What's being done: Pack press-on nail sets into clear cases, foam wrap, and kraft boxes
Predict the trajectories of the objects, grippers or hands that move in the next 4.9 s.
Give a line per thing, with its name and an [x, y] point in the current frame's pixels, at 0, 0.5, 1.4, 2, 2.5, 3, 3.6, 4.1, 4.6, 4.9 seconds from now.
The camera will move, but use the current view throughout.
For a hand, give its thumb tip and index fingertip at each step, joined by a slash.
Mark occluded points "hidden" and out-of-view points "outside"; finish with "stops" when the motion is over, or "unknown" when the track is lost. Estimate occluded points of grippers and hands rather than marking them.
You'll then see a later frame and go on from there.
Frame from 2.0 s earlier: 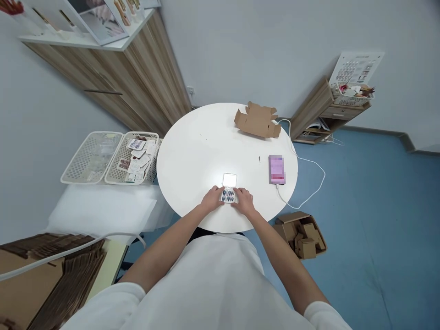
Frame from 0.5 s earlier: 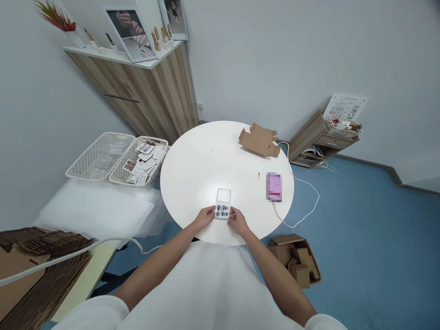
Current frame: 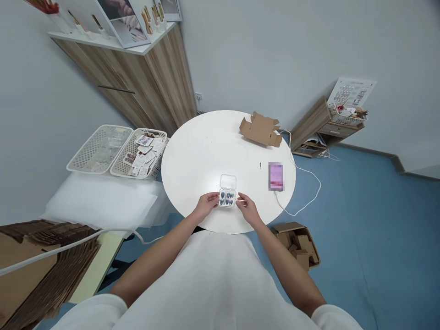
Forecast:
clear plastic case of press-on nails: [228, 196] [229, 202] [202, 194] [211, 189] [185, 181] [173, 170] [172, 164] stops
left hand: [221, 200]/[221, 196] [220, 203]/[220, 199] [189, 193]/[196, 191] [204, 195]/[204, 191] [176, 186]/[176, 181] [167, 179]/[165, 170] [166, 177]/[163, 166] [164, 194]/[166, 188] [159, 222]/[160, 215] [133, 235]/[133, 229]
right hand: [238, 202]/[238, 194] [238, 190]/[237, 185] [208, 198]/[210, 193] [217, 193]/[219, 187] [188, 183]/[192, 179] [173, 174]/[180, 170] [172, 169]/[180, 166] [180, 198]/[185, 193] [181, 214]/[182, 210] [162, 215]/[163, 210]

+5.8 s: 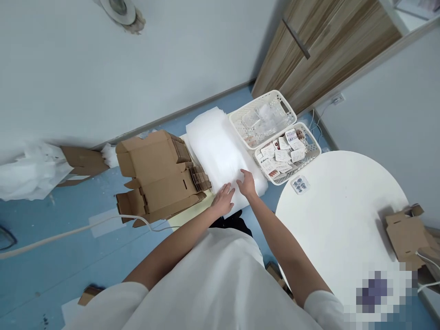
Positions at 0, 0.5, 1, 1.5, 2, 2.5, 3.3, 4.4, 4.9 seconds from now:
white foam wrap sheet: [220, 156] [222, 156] [260, 187] [316, 245] [323, 254] [319, 250] [322, 246] stops
left hand: [232, 204]/[235, 190] [232, 198]/[229, 185] [255, 201]/[242, 193] [309, 239]/[303, 213] [315, 249]/[320, 238] [309, 255]/[317, 245] [301, 258]/[309, 247] [297, 195]/[296, 180] [292, 194]/[294, 182]
right hand: [237, 181]/[241, 170] [247, 177]/[245, 176] [307, 209]/[303, 204] [348, 301]/[348, 293] [327, 304]/[324, 290] [316, 289]/[321, 276] unknown

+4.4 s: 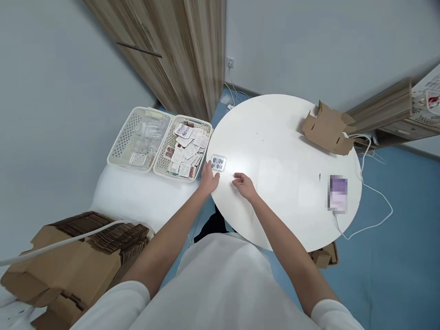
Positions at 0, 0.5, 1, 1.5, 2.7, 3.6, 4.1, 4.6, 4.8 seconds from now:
clear plastic case of press-on nails: [218, 163] [219, 163] [257, 185] [281, 208] [276, 216] stops
white foam wrap sheet: [277, 189] [277, 189] [277, 189] [277, 189] [273, 200] [274, 195] stops
left hand: [218, 173]/[211, 161] [215, 175]/[213, 163] [247, 195]/[247, 185] [273, 216]/[272, 207] [260, 226]/[262, 227] [261, 217]/[266, 206] [266, 231]/[273, 222] stops
right hand: [234, 182]/[235, 174] [224, 176]/[224, 165] [264, 192]/[264, 186] [288, 214]/[286, 208] [274, 230]/[272, 229] [283, 222]/[282, 225] [286, 230]/[296, 221] [288, 225]/[289, 222] [280, 222]/[281, 221]

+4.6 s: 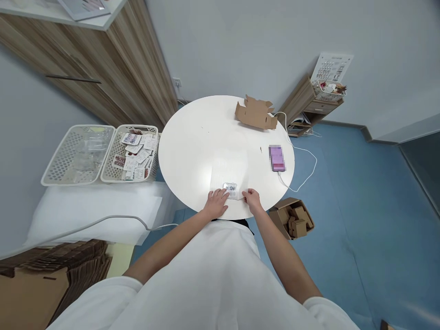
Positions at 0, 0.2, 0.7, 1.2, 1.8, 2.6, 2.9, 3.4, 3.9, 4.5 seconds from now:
left hand: [226, 206]/[230, 195] [226, 207]/[230, 195] [226, 208]/[230, 196] [216, 202]/[215, 188] [218, 194]/[206, 189] [218, 195]/[215, 198] [223, 200]/[221, 200] [221, 209]/[225, 198] [221, 198]/[221, 195] [219, 195]/[219, 184]
right hand: [242, 193]/[244, 191] [235, 193]/[236, 192] [234, 194]/[231, 191] [233, 196]/[232, 190] [233, 196]/[232, 190] [231, 199]/[230, 192] [227, 203]/[225, 196] [229, 209]/[222, 196] [227, 196]/[226, 197] [227, 197]/[228, 184]

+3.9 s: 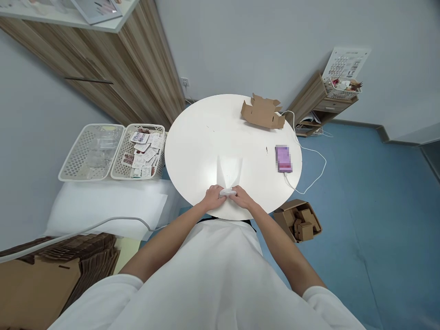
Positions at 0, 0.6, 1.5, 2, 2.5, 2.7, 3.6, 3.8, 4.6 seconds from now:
left hand: [225, 198]/[224, 195] [223, 194]/[223, 183] [223, 178]/[222, 176] [222, 200]/[228, 183] [224, 195]/[222, 196] [224, 187]/[221, 193] [222, 188]/[218, 185] [225, 188]/[224, 184] [224, 194]/[218, 184]
right hand: [230, 196]/[230, 197] [231, 196]/[232, 184] [238, 179]/[237, 176] [232, 202]/[229, 183] [234, 196]/[231, 196] [234, 191]/[232, 191] [236, 187]/[242, 186] [239, 189]/[241, 182] [234, 192]/[230, 190]

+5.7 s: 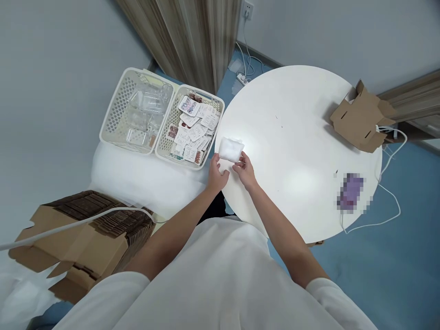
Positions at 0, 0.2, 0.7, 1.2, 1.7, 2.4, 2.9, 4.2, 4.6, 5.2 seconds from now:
flat kraft box blank: [69, 249] [69, 249] [69, 249] [69, 249] [69, 249] [80, 247] [81, 247] [83, 248] [149, 237] [263, 205]
left hand: [226, 172]/[219, 154] [225, 176]/[219, 160] [227, 203]/[225, 193] [192, 242]/[190, 234] [140, 264]/[138, 256] [112, 271]/[109, 261] [112, 269]/[116, 263] [104, 289]/[118, 272] [152, 272]/[163, 259] [234, 225]/[227, 210]
right hand: [235, 167]/[242, 152] [240, 172]/[247, 160] [247, 203]/[246, 191] [217, 230]/[214, 219] [167, 251]/[165, 238] [122, 251]/[113, 244] [117, 251]/[112, 244] [96, 272]/[117, 229] [171, 260]/[184, 214] [299, 239]/[305, 209]

